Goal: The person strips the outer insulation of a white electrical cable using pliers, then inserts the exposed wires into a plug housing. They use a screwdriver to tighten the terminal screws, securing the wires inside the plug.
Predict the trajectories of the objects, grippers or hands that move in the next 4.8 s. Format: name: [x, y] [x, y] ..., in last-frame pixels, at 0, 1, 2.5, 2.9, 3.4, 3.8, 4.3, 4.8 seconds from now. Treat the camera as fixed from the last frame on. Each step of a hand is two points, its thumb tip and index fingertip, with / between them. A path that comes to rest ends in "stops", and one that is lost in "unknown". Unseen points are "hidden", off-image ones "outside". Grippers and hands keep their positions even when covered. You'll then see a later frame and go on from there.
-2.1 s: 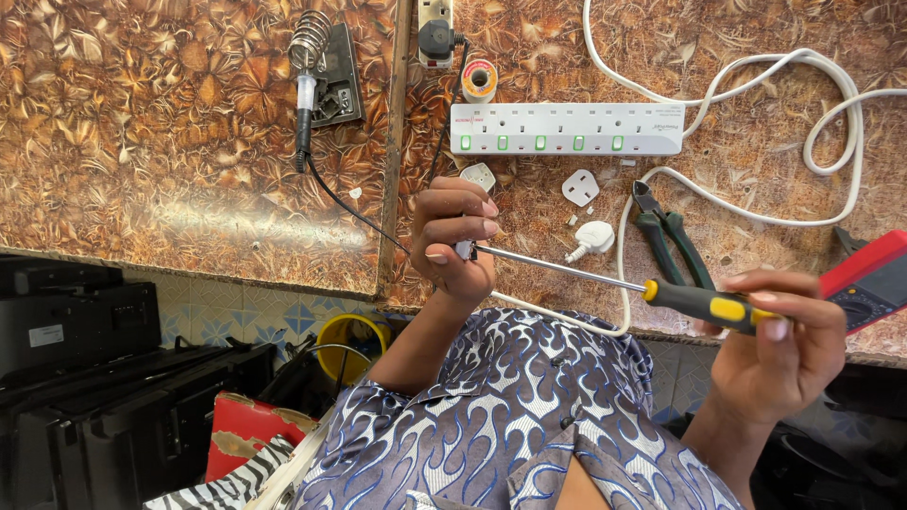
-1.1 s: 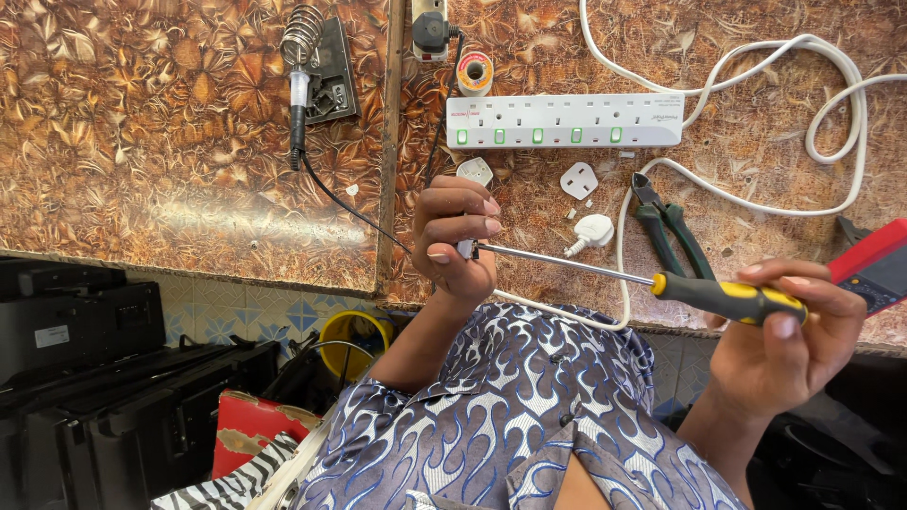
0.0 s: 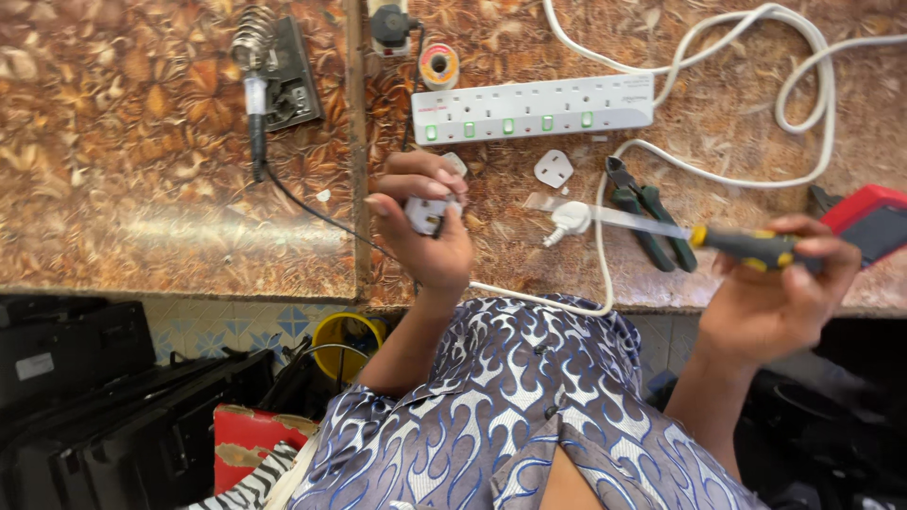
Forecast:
yellow and black screwdriver: [704, 237] [727, 177] stops
white plug base with terminals: [429, 214] [421, 201] [496, 261] [515, 267] [533, 265] [513, 247] [521, 201] [539, 189]
white electrical cable: [599, 241] [592, 251] [624, 220] [627, 223] [632, 229] [638, 213] [649, 205] [672, 205]
left hand: [377, 202]/[438, 197] [395, 188]/[417, 172] [527, 233]/[538, 226] [546, 245]/[559, 235] [570, 262]/[587, 257] [555, 246]/[560, 243] [540, 196]/[531, 189] [572, 245]/[576, 220]
right hand: [790, 270]/[804, 253] [487, 308]/[474, 287] [585, 260]/[558, 267] [561, 261]/[575, 225] [604, 259]/[589, 247] [556, 289]/[568, 250] [551, 260]/[550, 250] [560, 255]/[558, 249]

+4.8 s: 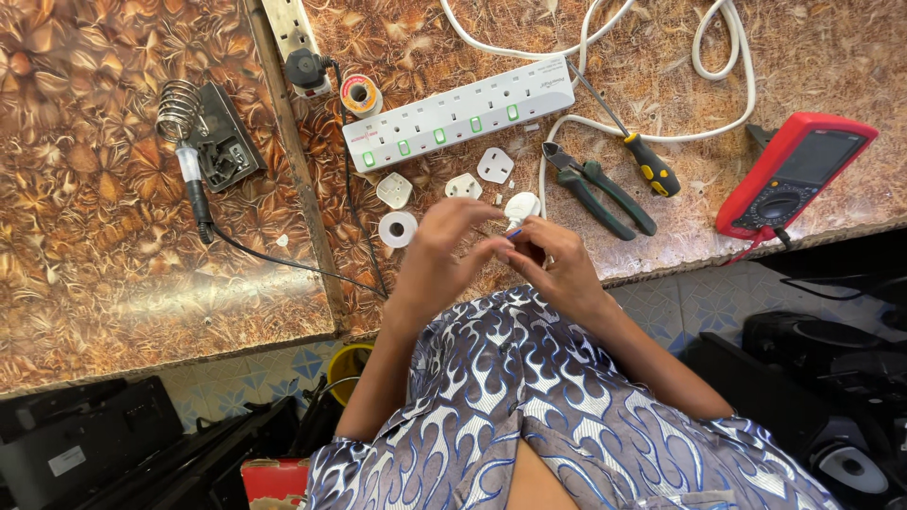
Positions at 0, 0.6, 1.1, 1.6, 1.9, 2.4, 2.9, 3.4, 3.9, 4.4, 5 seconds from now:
dark green cutting pliers: [590, 186] [591, 174] [557, 231] [560, 233] [566, 238] [582, 225] [516, 238] [441, 277] [576, 211] [605, 190] [619, 204]
white electrical cable: [543, 193] [549, 233] [535, 210] [534, 211] [533, 217] [534, 227] [537, 284] [469, 206] [569, 261] [563, 226] [530, 221]
left hand: [506, 242]/[505, 217] [496, 237]/[516, 244] [498, 238]/[523, 247] [509, 244]/[528, 255] [511, 251]/[529, 257] [519, 262]/[533, 267] [471, 271]/[483, 295] [403, 303]/[446, 328] [507, 246]/[532, 276] [528, 244]/[544, 274] [553, 297]/[554, 301]
right hand: [501, 253]/[500, 247] [584, 201]/[595, 162] [547, 231]/[541, 192] [555, 220]/[552, 173] [553, 221]/[554, 184] [586, 191]/[574, 152] [500, 216]/[497, 188] [417, 295]/[407, 244] [550, 237]/[552, 178] [587, 195]/[618, 164] [562, 282]/[570, 292]

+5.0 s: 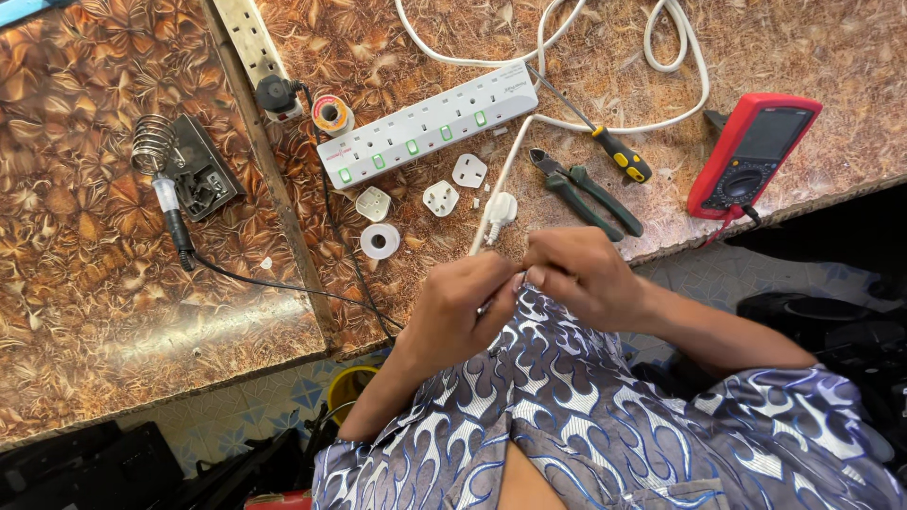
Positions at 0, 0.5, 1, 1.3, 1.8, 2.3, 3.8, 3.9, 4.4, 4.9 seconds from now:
white electrical cable: [489, 213] [500, 207] [495, 204] [496, 204] [494, 202] [494, 201] [501, 198] [502, 199] [500, 196] [500, 190]
left hand: [516, 282]/[520, 287] [511, 282]/[512, 310] [511, 278]/[516, 289] [514, 284]/[521, 297] [499, 263]/[514, 278] [495, 263]/[517, 277] [497, 265]/[514, 269] [497, 266]/[514, 269] [497, 264]/[516, 264] [495, 257]/[510, 247]
right hand: [526, 268]/[535, 278] [520, 284]/[516, 275] [542, 264]/[531, 241] [528, 280]/[526, 270] [517, 260]/[517, 246] [513, 247]/[515, 249] [508, 254]/[510, 248] [508, 255]/[510, 248] [522, 250]/[521, 233] [503, 243]/[503, 236]

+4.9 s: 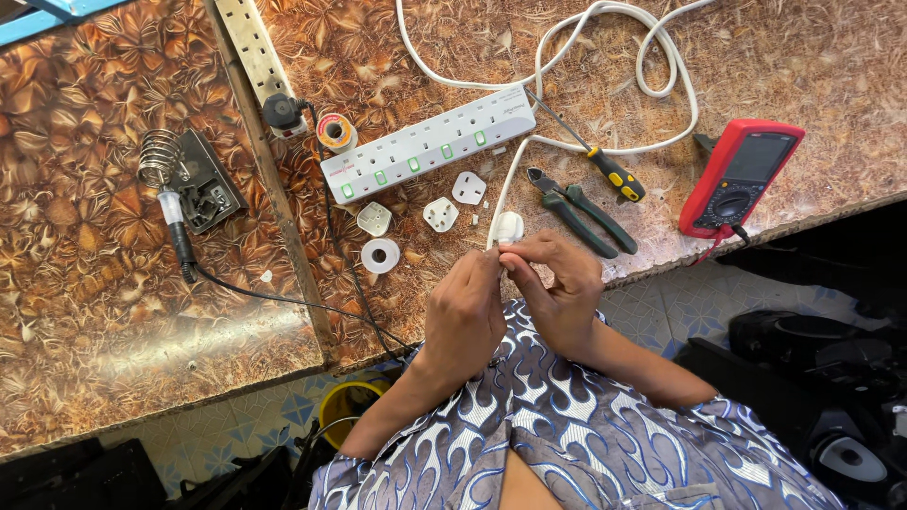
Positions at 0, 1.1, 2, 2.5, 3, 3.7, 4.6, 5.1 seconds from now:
white plug base with terminals: [441, 214] [441, 214] [442, 220] [434, 239] [423, 239] [444, 261] [452, 267] [444, 264]
white electrical cable: [500, 205] [500, 215] [505, 200] [484, 197] [468, 210] [486, 204] [496, 192] [499, 190]
left hand: [495, 270]/[509, 261] [450, 248]/[462, 237] [424, 222]/[446, 194] [404, 236]/[433, 196] [418, 246]/[437, 195] [445, 296]/[459, 215] [458, 294]/[472, 206] [455, 287]/[452, 196]
right hand: [502, 256]/[503, 249] [468, 277]/[459, 263] [468, 280]/[485, 212] [467, 256]/[451, 219] [455, 263]/[442, 248] [475, 257]/[461, 262] [478, 268]/[448, 274] [465, 256]/[441, 250]

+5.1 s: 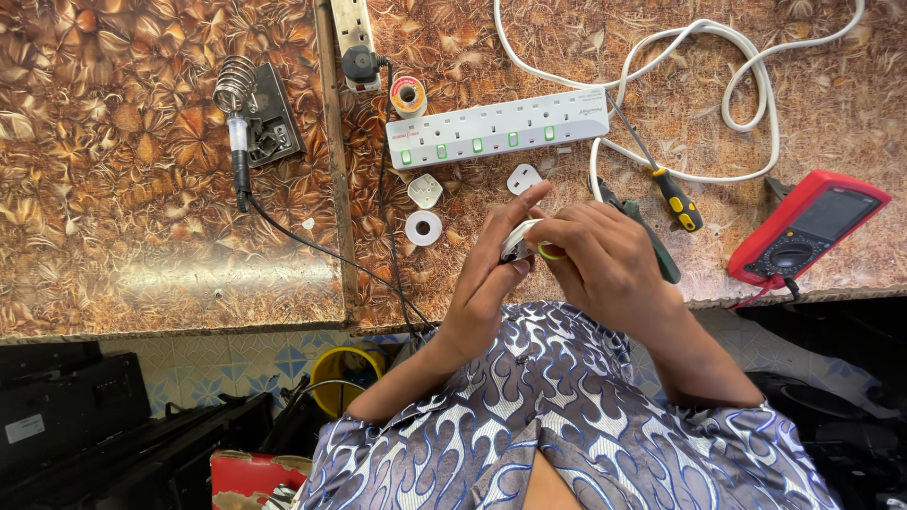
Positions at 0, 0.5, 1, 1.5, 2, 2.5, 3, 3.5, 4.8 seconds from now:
white plug base with terminals: [519, 241] [524, 244] [522, 241] [531, 246] [518, 245] [518, 242] [521, 237] [518, 228] [521, 221]
white electrical cable: [594, 178] [595, 181] [588, 185] [586, 191] [554, 202] [556, 201] [577, 191] [579, 189] [588, 188]
left hand: [525, 266]/[541, 176] [522, 275]/[534, 179] [527, 268]/[527, 177] [523, 266]/[517, 179] [515, 260]/[495, 178] [511, 258]/[489, 172] [519, 260]/[505, 165] [517, 271]/[509, 165] [498, 243]/[526, 181]
right hand: [541, 238]/[518, 226] [543, 249]/[515, 248] [538, 249]/[520, 244] [526, 260]/[525, 252] [523, 254]/[519, 254] [519, 252]/[518, 247] [520, 244]/[514, 241] [507, 239]/[497, 233] [514, 231]/[508, 221]

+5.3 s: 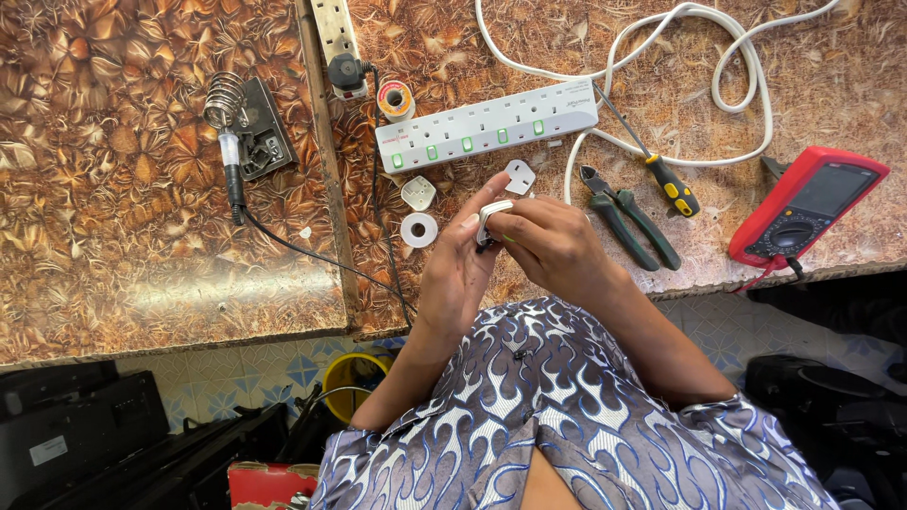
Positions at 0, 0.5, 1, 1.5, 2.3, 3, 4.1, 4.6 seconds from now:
yellow and black screwdriver: [653, 162] [653, 162] [653, 162] [653, 162] [655, 153] [635, 234] [546, 249] [523, 239]
white plug base with terminals: [492, 218] [485, 215] [497, 209] [498, 216] [489, 210] [488, 198] [485, 198] [478, 195]
white electrical cable: [567, 181] [564, 178] [578, 159] [580, 162] [581, 210] [564, 214] [561, 214] [564, 204]
left hand: [472, 226]/[498, 176] [468, 216]/[489, 173] [486, 204]/[509, 173] [489, 205]/[509, 187] [478, 212]/[497, 186] [481, 198]/[489, 176] [480, 197]/[486, 178] [472, 192]/[475, 175]
right hand: [496, 230]/[475, 216] [489, 226]/[469, 211] [515, 212]/[487, 199] [503, 218]/[497, 212] [623, 156]/[645, 154] [712, 265]/[792, 247] [585, 273]/[631, 262] [531, 276]/[562, 237]

